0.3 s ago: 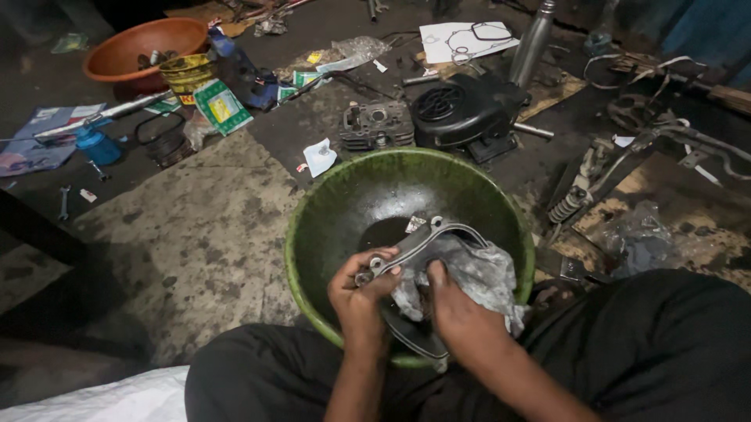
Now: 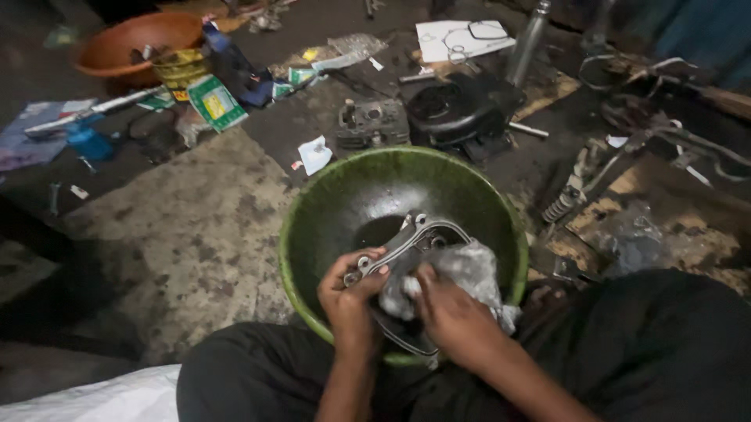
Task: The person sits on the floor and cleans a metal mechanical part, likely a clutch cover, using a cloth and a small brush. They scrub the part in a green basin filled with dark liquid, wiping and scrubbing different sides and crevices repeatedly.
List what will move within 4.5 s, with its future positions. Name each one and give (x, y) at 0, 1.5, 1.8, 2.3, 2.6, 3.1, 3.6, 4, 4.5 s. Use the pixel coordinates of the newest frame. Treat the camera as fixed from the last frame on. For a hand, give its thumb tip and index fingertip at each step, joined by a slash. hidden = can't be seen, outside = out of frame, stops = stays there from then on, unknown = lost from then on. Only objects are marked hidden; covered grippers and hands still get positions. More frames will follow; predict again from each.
gray metal engine cover: (411, 279) (413, 274) (412, 281) (409, 285) (414, 283) (421, 285) (432, 273) (419, 241) (368, 229)
gray-white cleaning cloth: (458, 277) (467, 297) (470, 302) (423, 312) (455, 303) (471, 315) (480, 304) (420, 297) (408, 275)
left hand: (382, 274)/(377, 255) (377, 273)/(374, 252) (375, 272)/(370, 252) (370, 278)/(370, 257) (375, 276)/(374, 257) (386, 279)/(385, 261) (396, 264)/(393, 246) (392, 244)/(386, 229) (340, 227)/(330, 209)
right hand: (423, 298)/(423, 277) (390, 320)/(390, 302) (414, 311)/(417, 285) (406, 298)/(403, 300) (388, 322)/(386, 307) (404, 327)/(394, 309) (404, 306)/(405, 288) (406, 278)/(409, 251) (427, 248)/(412, 243)

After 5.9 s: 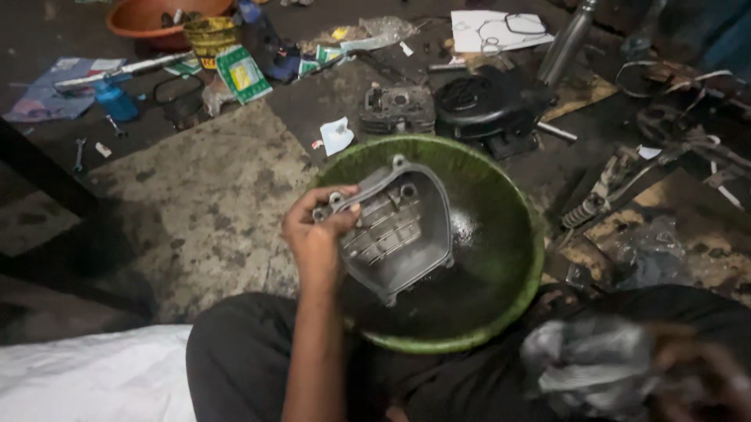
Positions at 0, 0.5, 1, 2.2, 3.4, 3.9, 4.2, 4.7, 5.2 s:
gray metal engine cover: (390, 230) (419, 207) (421, 230) (444, 219) (438, 223) (459, 223) (428, 230) (415, 224) (417, 228)
gray-white cleaning cloth: (589, 366) (418, 232) (401, 255) (435, 223) (452, 209) (468, 210) (427, 235) (420, 234) (418, 246)
left hand: (353, 215)/(346, 192) (384, 203)/(378, 183) (375, 228)/(367, 207) (403, 231)/(402, 205) (409, 240)/(402, 218) (423, 234)/(420, 210) (392, 236)/(390, 214) (388, 230)/(386, 210) (382, 236)/(380, 214)
right hand: (607, 359)/(637, 330) (438, 228)/(444, 187) (413, 254)/(409, 224) (421, 251)/(433, 239) (437, 245)/(440, 233) (451, 246)/(449, 227) (428, 262)/(427, 239) (427, 250)/(423, 223) (427, 237)/(423, 221)

